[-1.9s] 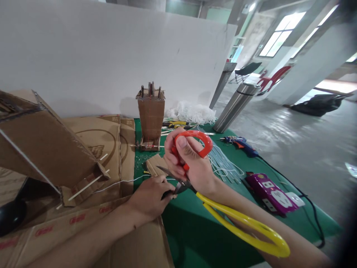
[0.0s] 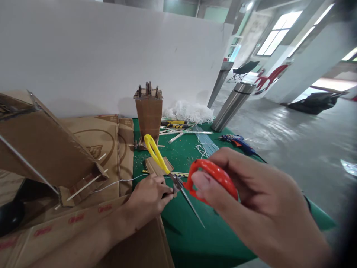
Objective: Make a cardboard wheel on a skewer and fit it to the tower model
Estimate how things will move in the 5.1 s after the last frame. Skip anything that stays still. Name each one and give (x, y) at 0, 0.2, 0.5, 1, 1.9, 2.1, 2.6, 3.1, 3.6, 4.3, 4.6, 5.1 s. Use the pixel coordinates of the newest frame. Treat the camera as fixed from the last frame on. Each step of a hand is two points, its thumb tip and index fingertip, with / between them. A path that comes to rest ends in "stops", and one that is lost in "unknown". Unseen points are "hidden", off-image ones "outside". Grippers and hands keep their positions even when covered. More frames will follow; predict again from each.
red and yellow handled scissors: (178, 182) (179, 183) (179, 182) (183, 184) (237, 200) (223, 197) (198, 191) stops
small cardboard wheel: (173, 192) (174, 192) (173, 192) (176, 191) (168, 189) (162, 177) hidden hidden hidden hidden hidden hidden
wooden skewer: (84, 188) (84, 188) (84, 188) (84, 188) (84, 188) (84, 188) (84, 188) (34, 201) (50, 197) (106, 175) (114, 173) (91, 177)
large cardboard tower with white string: (46, 149) (46, 149) (46, 149) (46, 149) (46, 149) (46, 149) (46, 149) outside (13, 154) (77, 146) (83, 144) (69, 142)
right hand: (192, 173)/(207, 191) (196, 172)/(206, 188) (229, 136)/(210, 152) (166, 102)/(164, 143) (182, 214)/(222, 206) (168, 208)/(197, 199) (147, 178)/(150, 182) (108, 176)/(102, 167) (112, 177)/(109, 180) (140, 163)/(138, 164) (145, 160)/(142, 163) (132, 165)/(128, 167)

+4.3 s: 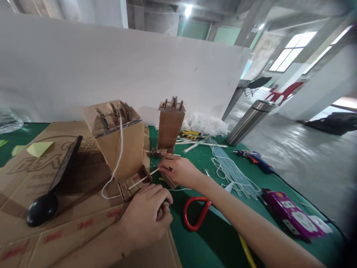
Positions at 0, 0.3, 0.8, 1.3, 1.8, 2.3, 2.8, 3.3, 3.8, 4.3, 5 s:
small cardboard wheel: hidden hidden hidden (159, 191) (168, 191) (168, 189) (169, 189) (168, 190) (167, 190) (166, 182) (162, 185)
wooden skewer: (144, 178) (146, 177) (129, 179) (164, 165) (209, 181) (200, 186) (197, 195) (194, 196) (191, 197) (193, 188) (180, 194)
large cardboard tower with white string: (120, 149) (122, 148) (110, 145) (108, 138) stops
left hand: (161, 209)/(169, 208) (159, 201)/(166, 202) (160, 203)/(167, 205) (158, 193)/(164, 191) (168, 195)/(172, 187) (168, 192)/(172, 186) (168, 193)/(174, 187) (168, 192)/(173, 187) (167, 191)/(172, 188) (164, 187)/(164, 179) (162, 187)/(163, 185)
right hand: (159, 169)/(157, 170) (163, 167)/(160, 169) (151, 171)/(147, 172) (180, 165)/(178, 169) (198, 190)/(215, 198) (197, 184)/(193, 198) (197, 194)/(186, 199) (190, 198)/(179, 198) (185, 197)/(174, 195) (191, 188)/(181, 188) (183, 196)/(174, 196)

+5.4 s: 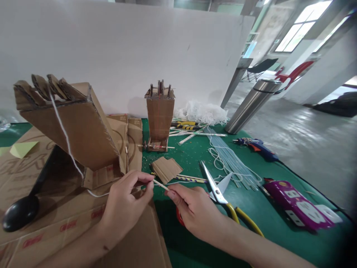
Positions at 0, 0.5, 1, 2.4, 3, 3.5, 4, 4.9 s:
small cardboard wheel: (151, 181) (151, 175) (156, 185) (174, 251) (162, 199) (166, 226) (163, 208) (167, 200)
wooden skewer: (171, 191) (172, 185) (174, 185) (182, 240) (173, 196) (177, 220) (176, 203) (176, 199)
left hand: (150, 182)/(153, 182) (150, 176)/(152, 172) (157, 187)/(157, 179) (172, 250)/(177, 245) (164, 198)/(166, 195) (167, 226)/(166, 224) (164, 205)/(166, 204) (163, 199)/(164, 199)
right hand: (169, 191)/(167, 204) (172, 187)/(167, 191) (178, 185)/(171, 191) (179, 242)/(193, 261) (176, 195)/(173, 204) (177, 221)/(182, 241) (173, 206)/(176, 213) (174, 198)/(171, 209)

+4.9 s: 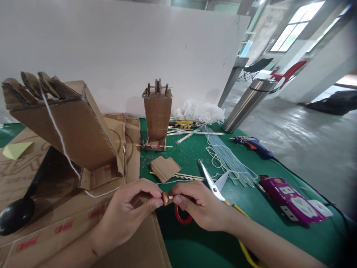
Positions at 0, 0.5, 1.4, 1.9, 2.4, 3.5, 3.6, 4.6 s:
red and yellow handled scissors: (215, 192) (215, 192) (215, 192) (215, 192) (215, 192) (215, 192) (215, 192) (221, 202)
small cardboard wheel: (165, 199) (165, 199) (165, 202) (164, 204) (156, 185) (159, 191) (159, 191) (165, 198)
wooden skewer: (174, 197) (173, 197) (172, 200) (172, 202) (173, 181) (178, 183) stops
left hand: (161, 198)/(162, 198) (160, 200)/(163, 202) (166, 210)/(173, 191) (166, 208)/(172, 198) (157, 191)/(160, 181) (155, 194)/(162, 190) (156, 194)/(164, 190) (162, 203)/(166, 203)
right hand: (171, 197)/(169, 208) (171, 199)/(170, 209) (172, 200)/(176, 215) (170, 204)/(173, 210) (172, 183)/(173, 188) (212, 182)/(216, 183) (219, 191)/(223, 189) (242, 265)/outside

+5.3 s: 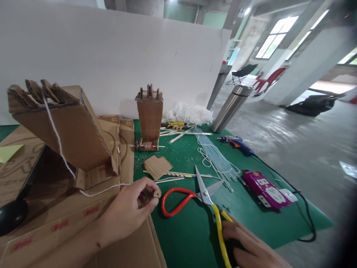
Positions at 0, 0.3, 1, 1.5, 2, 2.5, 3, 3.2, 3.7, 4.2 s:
red and yellow handled scissors: (209, 193) (211, 192) (208, 190) (203, 187) (200, 190) (203, 191) (204, 189) (203, 190) (199, 191) (201, 191)
small cardboard wheel: (157, 194) (159, 197) (183, 207) stops
left hand: (155, 197)/(159, 198) (156, 202)/(160, 201) (182, 211)/(184, 206) (183, 210)/(183, 208) (182, 210)/(185, 206) (182, 208)/(183, 208) (183, 211)/(182, 208) stops

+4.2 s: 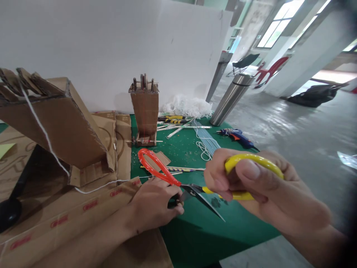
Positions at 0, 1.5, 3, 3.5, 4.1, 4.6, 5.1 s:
red and yellow handled scissors: (192, 190) (194, 190) hidden (211, 166) (203, 173) stops
small cardboard wheel: (180, 200) (179, 200) (178, 202) (180, 198) (158, 192) (146, 177) (148, 179)
wooden skewer: (168, 174) (168, 174) (168, 174) (168, 174) (168, 174) (160, 175) (167, 174)
left hand: (181, 206)/(180, 202) (182, 207)/(180, 202) (178, 204)/(179, 203) (177, 202)/(183, 200) (151, 193)/(162, 189) (143, 181)/(150, 174) (146, 183)/(152, 176)

